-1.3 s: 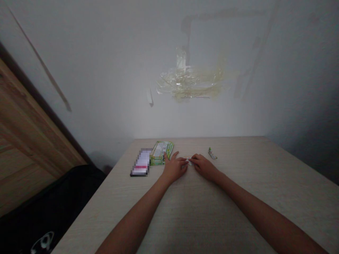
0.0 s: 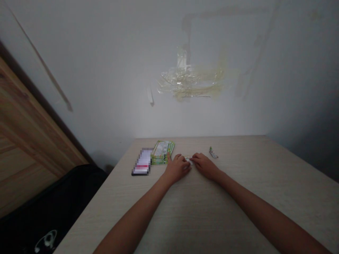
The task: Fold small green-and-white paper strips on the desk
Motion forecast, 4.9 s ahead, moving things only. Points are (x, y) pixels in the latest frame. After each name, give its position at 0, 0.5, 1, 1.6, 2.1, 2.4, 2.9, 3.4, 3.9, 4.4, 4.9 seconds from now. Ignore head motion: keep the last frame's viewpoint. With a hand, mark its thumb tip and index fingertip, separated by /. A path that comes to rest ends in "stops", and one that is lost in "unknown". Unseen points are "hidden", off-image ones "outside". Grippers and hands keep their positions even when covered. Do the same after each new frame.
left hand: (190, 168)/(190, 167) (192, 171)/(191, 167) (192, 172)/(192, 167) (188, 167)/(190, 165) (185, 162)/(185, 161) stops
right hand: (194, 162)/(189, 161) (194, 163)/(188, 161) (195, 162)/(189, 160) (195, 163)/(189, 161) (195, 168)/(188, 165) (194, 168)/(187, 167) stops

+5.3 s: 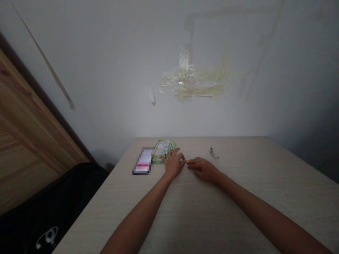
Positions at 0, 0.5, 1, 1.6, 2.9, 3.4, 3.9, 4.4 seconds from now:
left hand: (185, 161)/(184, 160) (185, 161)/(186, 160) (188, 166)/(191, 164) (188, 169)/(192, 163) (183, 162)/(183, 158) (187, 165)/(188, 162) (189, 165)/(189, 163) (182, 160)/(182, 158)
right hand: (195, 170)/(186, 169) (197, 167)/(189, 165) stops

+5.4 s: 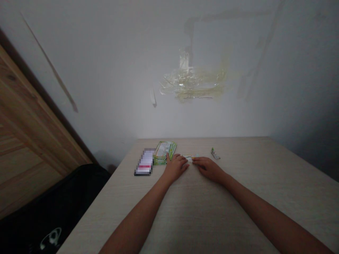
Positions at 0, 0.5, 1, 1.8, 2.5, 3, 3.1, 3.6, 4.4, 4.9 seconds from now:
right hand: (200, 167)/(191, 163) (199, 167)/(192, 162) (199, 167)/(192, 161) (199, 167)/(192, 162) (200, 167)/(192, 162) (199, 168)/(192, 164) (199, 168)/(192, 165) (198, 168)/(191, 164) (199, 162)/(196, 161) (201, 161)/(197, 157)

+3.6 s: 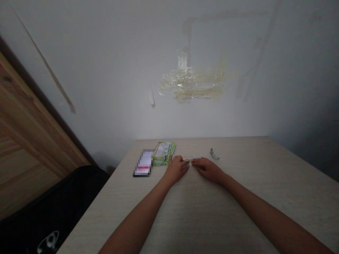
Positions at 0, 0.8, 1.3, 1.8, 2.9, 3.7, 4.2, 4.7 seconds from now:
right hand: (198, 169)/(190, 165) (198, 162)/(196, 161) (200, 162)/(196, 158) (199, 165)/(194, 163) (196, 166)/(191, 164) (196, 168)/(191, 167) stops

